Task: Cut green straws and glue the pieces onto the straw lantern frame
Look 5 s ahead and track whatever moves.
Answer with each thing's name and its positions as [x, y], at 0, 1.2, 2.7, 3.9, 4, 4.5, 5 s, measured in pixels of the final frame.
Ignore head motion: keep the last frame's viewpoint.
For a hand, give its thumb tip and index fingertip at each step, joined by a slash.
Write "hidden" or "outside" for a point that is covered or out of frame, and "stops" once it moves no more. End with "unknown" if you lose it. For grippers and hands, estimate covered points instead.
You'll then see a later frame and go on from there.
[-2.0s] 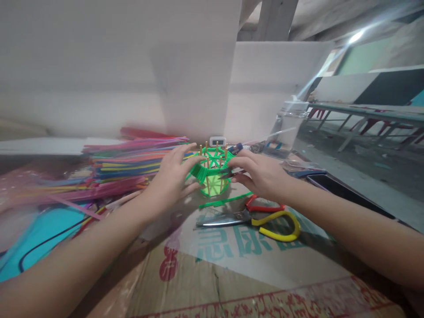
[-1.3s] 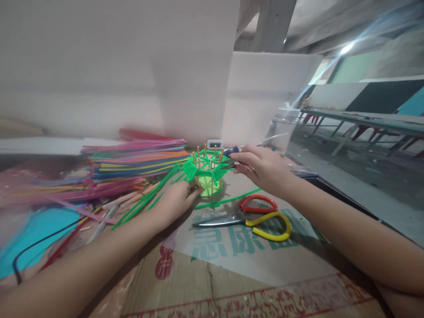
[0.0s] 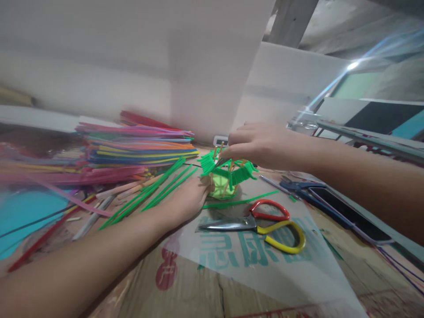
green straw lantern frame: [225, 174] [224, 177] [225, 176] [212, 172] stops
small pink craft knife: [221, 162] [220, 164] [246, 203] [241, 189] [240, 184] [235, 182] [233, 181]
left hand: [212, 186]/[213, 193] [212, 187]/[211, 194] [201, 189]/[199, 193] [208, 188]/[203, 194] [208, 189]/[202, 194] [210, 188]/[203, 195] [211, 188]/[207, 192]
right hand: [236, 152]/[222, 160] [223, 158]/[221, 164] [250, 204]/[241, 203] [242, 193]/[244, 199] [239, 189]/[243, 197] [232, 187]/[238, 193] [233, 188]/[236, 193]

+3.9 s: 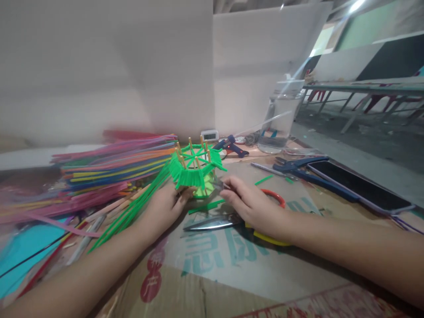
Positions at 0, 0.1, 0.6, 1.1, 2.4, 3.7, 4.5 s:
small pink craft knife: [220, 185] [218, 180] [215, 178] [213, 178] [214, 179] [216, 179] [218, 196]
left hand: [192, 190]/[191, 196] [192, 190]/[190, 196] [193, 189]/[191, 197] [194, 190]/[195, 193] [194, 189]/[194, 192] [193, 190]/[194, 194] [191, 206]/[192, 209]
right hand: [220, 189]/[225, 195] [218, 186]/[224, 193] [213, 185]/[220, 190] [214, 186]/[219, 189] [216, 185]/[220, 190] [215, 186]/[223, 193] [218, 202]/[216, 192]

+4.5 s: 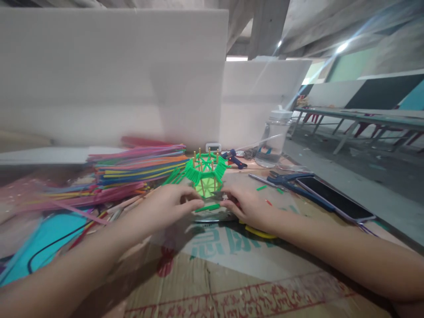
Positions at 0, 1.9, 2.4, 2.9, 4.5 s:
green straw lantern frame: [206, 175] [191, 175] [176, 160] stops
bundle of multicolored straws: [136, 170] [136, 170] [132, 168] [121, 190] [128, 186]
small white foam sheet: [56, 155] [56, 155] [79, 153] [97, 152] [113, 130]
small pink craft knife: [221, 197] hidden [239, 179] stops
left hand: [201, 202]/[200, 207] [197, 196]/[195, 195] unknown
right hand: [222, 201]/[220, 195] [190, 171]/[183, 157] [152, 173]/[137, 153] [135, 187]/[123, 177] [135, 112]/[135, 108]

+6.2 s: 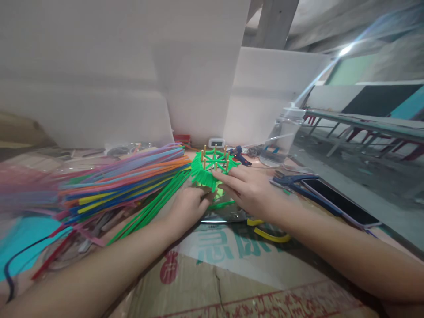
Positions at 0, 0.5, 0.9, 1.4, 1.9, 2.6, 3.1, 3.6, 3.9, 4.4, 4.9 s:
bundle of multicolored straws: [126, 181] [126, 181] [126, 181] [126, 181] [124, 174] [81, 155] [72, 176] stops
left hand: [211, 195]/[212, 199] [203, 195]/[203, 202] [211, 174]/[208, 195] [213, 185]/[208, 194] [168, 183]/[169, 154] [112, 152]/[104, 136] [92, 164]/[107, 153] [202, 192]/[203, 190] [201, 187]/[204, 189] [201, 188]/[203, 190] [202, 188]/[203, 192]
right hand: [222, 185]/[214, 176] [232, 195]/[230, 197] [226, 188]/[228, 197] [225, 184]/[224, 192] [226, 184]/[226, 192] [225, 184]/[225, 192] [225, 184]/[226, 193] [226, 184]/[225, 192] [226, 184]/[225, 192] [242, 177]/[238, 172] [237, 180]/[236, 175]

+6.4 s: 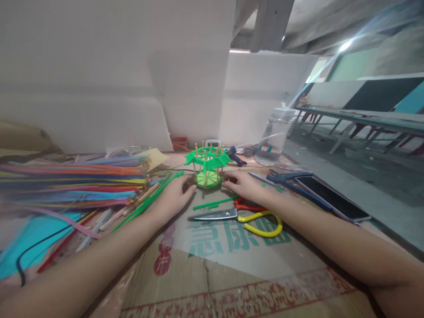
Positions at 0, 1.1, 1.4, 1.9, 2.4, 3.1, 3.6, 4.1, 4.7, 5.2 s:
green straw lantern frame: [207, 167] [207, 167] [208, 167] [206, 172] [207, 172] [204, 169] [215, 161] [209, 159] [215, 155] [217, 158]
bunch of long green straws: [147, 200] [147, 200] [147, 200] [147, 200] [147, 200] [147, 200] [147, 200] [147, 200] [147, 200] [144, 227]
left hand: [194, 185]/[196, 180] [192, 180]/[193, 180] [193, 181]/[195, 182] [196, 186]/[189, 186] [204, 198]/[203, 193] [197, 189]/[199, 190] [195, 185]/[196, 180] [202, 189]/[200, 192] [191, 179]/[190, 184] [175, 167]/[176, 173]

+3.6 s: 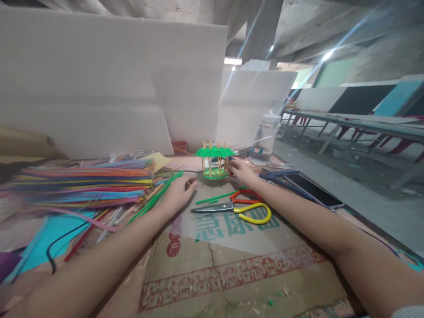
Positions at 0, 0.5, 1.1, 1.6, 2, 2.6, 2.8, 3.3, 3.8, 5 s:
bunch of long green straws: [154, 199] [154, 199] [154, 199] [156, 219] [167, 211] stops
red and yellow scissors: [233, 208] [233, 208] [233, 208] [233, 208] [233, 208] [233, 208] [233, 208] [235, 206] [248, 204] [240, 199]
short green straw piece: hidden hidden hidden hidden hidden hidden [216, 201] [216, 201] [211, 201] [222, 185]
left hand: [197, 183]/[198, 180] [204, 186]/[202, 189] [194, 178]/[193, 183] [180, 168]/[180, 173] [187, 160]/[184, 163] [195, 169]/[190, 181] [190, 182]/[188, 183] [214, 201]/[215, 204] [207, 202]/[206, 205] [204, 236]/[203, 218]
right hand: [227, 167]/[228, 171] [223, 165]/[224, 171] [229, 164]/[230, 172] [231, 167]/[232, 174] [231, 167]/[231, 174] [223, 174]/[223, 181] [227, 172]/[227, 176] [228, 214]/[225, 205] [248, 206]/[243, 206] [221, 188]/[224, 191]

